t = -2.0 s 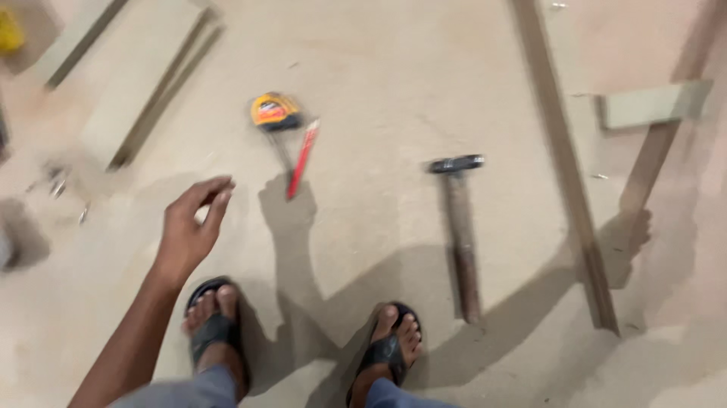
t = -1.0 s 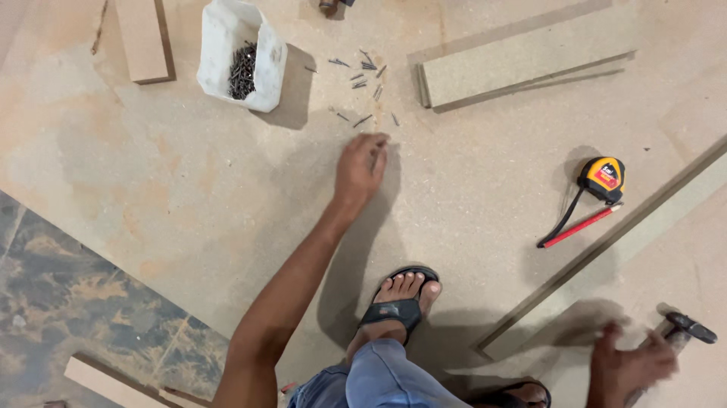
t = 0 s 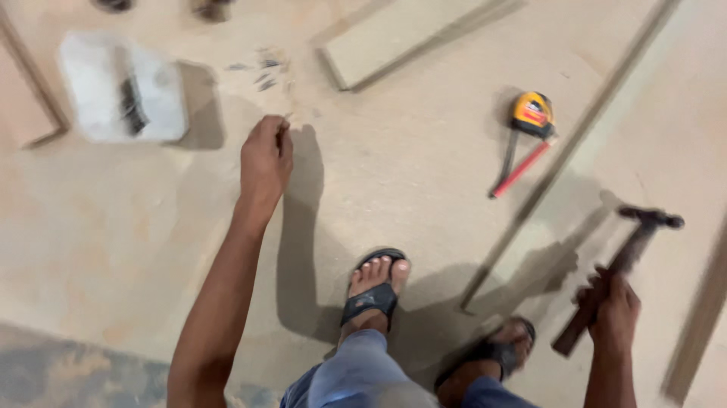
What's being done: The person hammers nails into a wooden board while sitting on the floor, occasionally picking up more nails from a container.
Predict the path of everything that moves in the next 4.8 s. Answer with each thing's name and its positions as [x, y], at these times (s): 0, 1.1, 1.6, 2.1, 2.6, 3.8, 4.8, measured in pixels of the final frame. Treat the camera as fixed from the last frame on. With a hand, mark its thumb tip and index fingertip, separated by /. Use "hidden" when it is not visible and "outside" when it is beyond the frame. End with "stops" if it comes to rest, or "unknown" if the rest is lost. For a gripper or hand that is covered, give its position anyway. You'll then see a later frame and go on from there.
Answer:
ball-peen hammer: [613, 275] [639, 294] [648, 277] outside outside [658, 161] [617, 210]
small steel nail: [287, 116] [616, 111] [629, 100] [629, 109] [627, 113] hidden hidden
left hand: [287, 134]/[286, 127] [617, 118]/[613, 111] [626, 101]/[626, 95] [618, 112]/[628, 102] [621, 130]/[631, 78] [617, 133]/[636, 61] [385, 107]/[375, 85]
right hand: [615, 273]/[595, 269] [600, 292]/[639, 294] [612, 280]/[617, 260] [671, 211]/[691, 197] [695, 215]/outside [611, 198]/[615, 202] [606, 208]/[595, 210]

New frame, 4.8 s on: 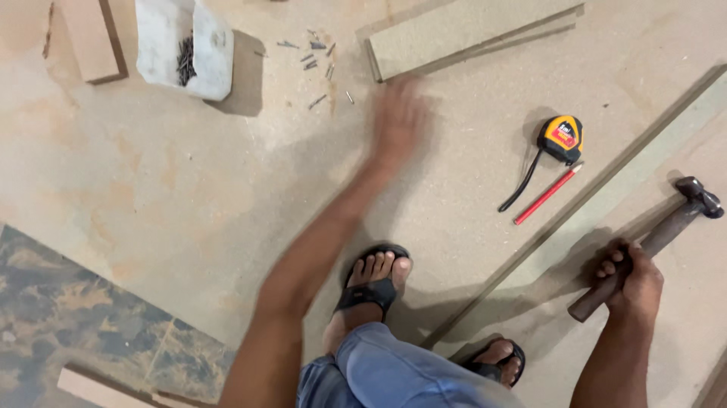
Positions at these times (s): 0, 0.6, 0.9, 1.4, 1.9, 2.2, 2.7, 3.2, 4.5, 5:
ball-peen hammer: [650, 245] [643, 262] [637, 259] [629, 265] [623, 270] [626, 269] [647, 247] [644, 248] [657, 197] [643, 253]
small steel nail: [350, 97] [501, 143] [590, 170] [628, 186] [625, 181] [630, 182] [631, 187] [627, 190] [627, 197] [628, 199]
left hand: [422, 107]/[416, 83] [358, 63]/[361, 58] [573, 172]/[579, 165] [617, 188]/[621, 182] [614, 182]/[617, 176] [617, 184]/[619, 179] [615, 186]/[623, 181] [610, 190]/[621, 183] [605, 197]/[613, 189] [606, 199]/[616, 190]
right hand: [637, 244]/[624, 244] [632, 258]/[622, 260] [625, 251]/[616, 253] [616, 261]/[606, 257] [619, 270]/[604, 259] [612, 275]/[605, 265] [622, 279]/[639, 272] [621, 284]/[645, 277] [635, 231]/[648, 237] [618, 293]/[634, 291]

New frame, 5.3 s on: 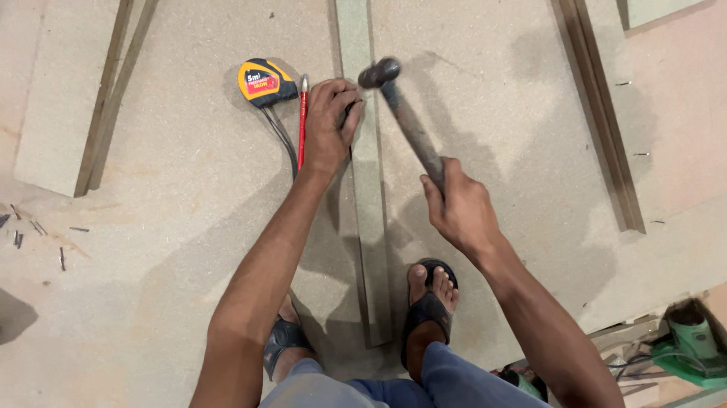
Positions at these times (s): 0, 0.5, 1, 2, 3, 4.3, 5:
ball-peen hammer: [415, 134] [423, 124] [421, 115] [442, 90] [431, 119] [426, 122] [399, 69]
small steel nail: [359, 101] [356, 121] stops
small steel nail: hidden hidden hidden hidden hidden [360, 2] outside
left hand: [362, 105]/[358, 93] [373, 116]/[354, 79] [382, 127]/[325, 58] [216, 197]/[201, 185] [176, 166]/[168, 151] [353, 36]/[352, 28] [349, 36]/[347, 25]
right hand: [426, 180]/[441, 165] [435, 176]/[450, 159] [428, 169]/[443, 155] [431, 104]/[432, 114] [416, 132]/[419, 143] [411, 136]/[408, 143] [413, 120]/[425, 112]

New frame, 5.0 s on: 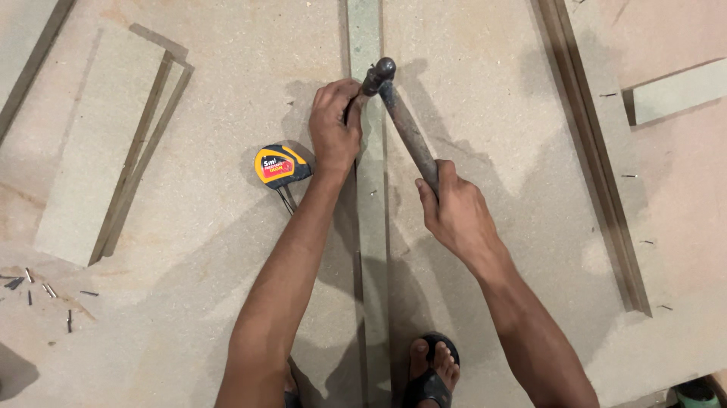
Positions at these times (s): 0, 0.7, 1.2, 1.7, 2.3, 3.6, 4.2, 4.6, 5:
ball-peen hammer: [409, 134] [421, 120] [438, 121] [484, 194] [460, 187] [435, 184] [424, 190] [437, 210] [435, 227]
small steel nail: [360, 101] [342, 100] stops
small steel nail: hidden hidden hidden hidden hidden [19, 315] [169, 281] [269, 259] [371, 236]
left hand: [360, 98]/[359, 89] [383, 116]/[322, 61] [378, 109]/[320, 60] [387, 249]/[363, 211] [273, 253]/[235, 231] [38, 319]/[33, 315] [13, 294]/[9, 287] [242, 260]/[239, 247] [366, 230]/[365, 224]
right hand: [422, 184]/[434, 174] [431, 176]/[446, 167] [430, 174]/[441, 172] [464, 218]/[464, 225] [446, 200]/[449, 204] [426, 194]/[425, 199] [420, 205]/[418, 209] [425, 220]/[428, 228] [426, 239]/[427, 245]

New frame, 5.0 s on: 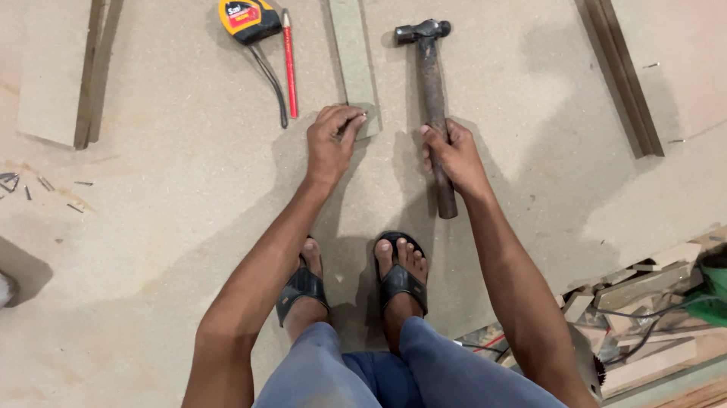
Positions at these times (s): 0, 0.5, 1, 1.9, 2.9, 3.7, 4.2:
ball-peen hammer: [434, 113] [435, 108] [433, 154] [409, 158] [438, 92] [434, 66] [417, 67]
small steel nail: [365, 114] [366, 115] [370, 123] [359, 201] stops
left hand: [361, 118]/[359, 111] [365, 122]/[362, 114] [367, 130]/[365, 119] [378, 148]/[330, 88] [349, 172]/[343, 147] [20, 176]/[14, 178] [14, 185]/[5, 180]
right hand: [424, 127]/[427, 136] [428, 127]/[421, 127] [442, 195]/[452, 177] [425, 201]/[435, 193] [427, 98]/[423, 111] [424, 77]/[420, 91] [407, 77]/[403, 90]

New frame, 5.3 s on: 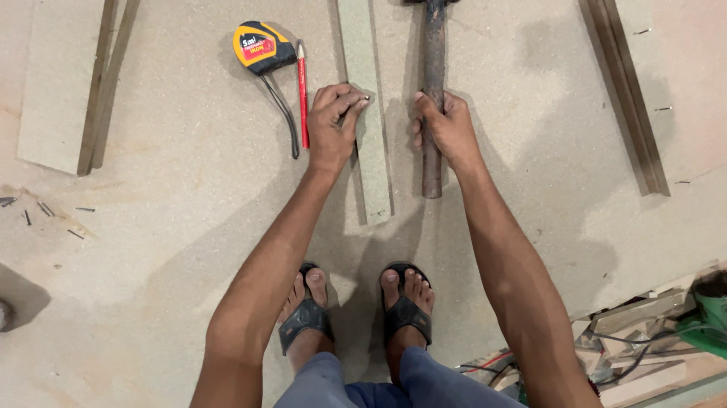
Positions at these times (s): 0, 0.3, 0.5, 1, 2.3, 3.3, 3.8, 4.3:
ball-peen hammer: [433, 91] [433, 87] [438, 88] [424, 134] [403, 142] [440, 91] [434, 87] [423, 103]
small steel nail: [367, 97] [367, 98] [366, 100] [366, 99] hidden [361, 174] stops
small steel nail: hidden hidden hidden hidden hidden hidden [22, 221] [277, 127]
left hand: [363, 104]/[362, 95] [366, 104]/[363, 94] [365, 105]/[361, 96] [364, 104]/[361, 94] [382, 130]/[328, 66] [80, 223]/[51, 215] [8, 235]/[6, 230] [273, 141]/[271, 126]
right hand: [417, 95]/[419, 109] [419, 92]/[418, 107] [427, 92]/[420, 98] [435, 185]/[449, 164] [427, 185]/[437, 177] [431, 93]/[425, 109] [426, 93]/[420, 107] [412, 109]/[412, 126]

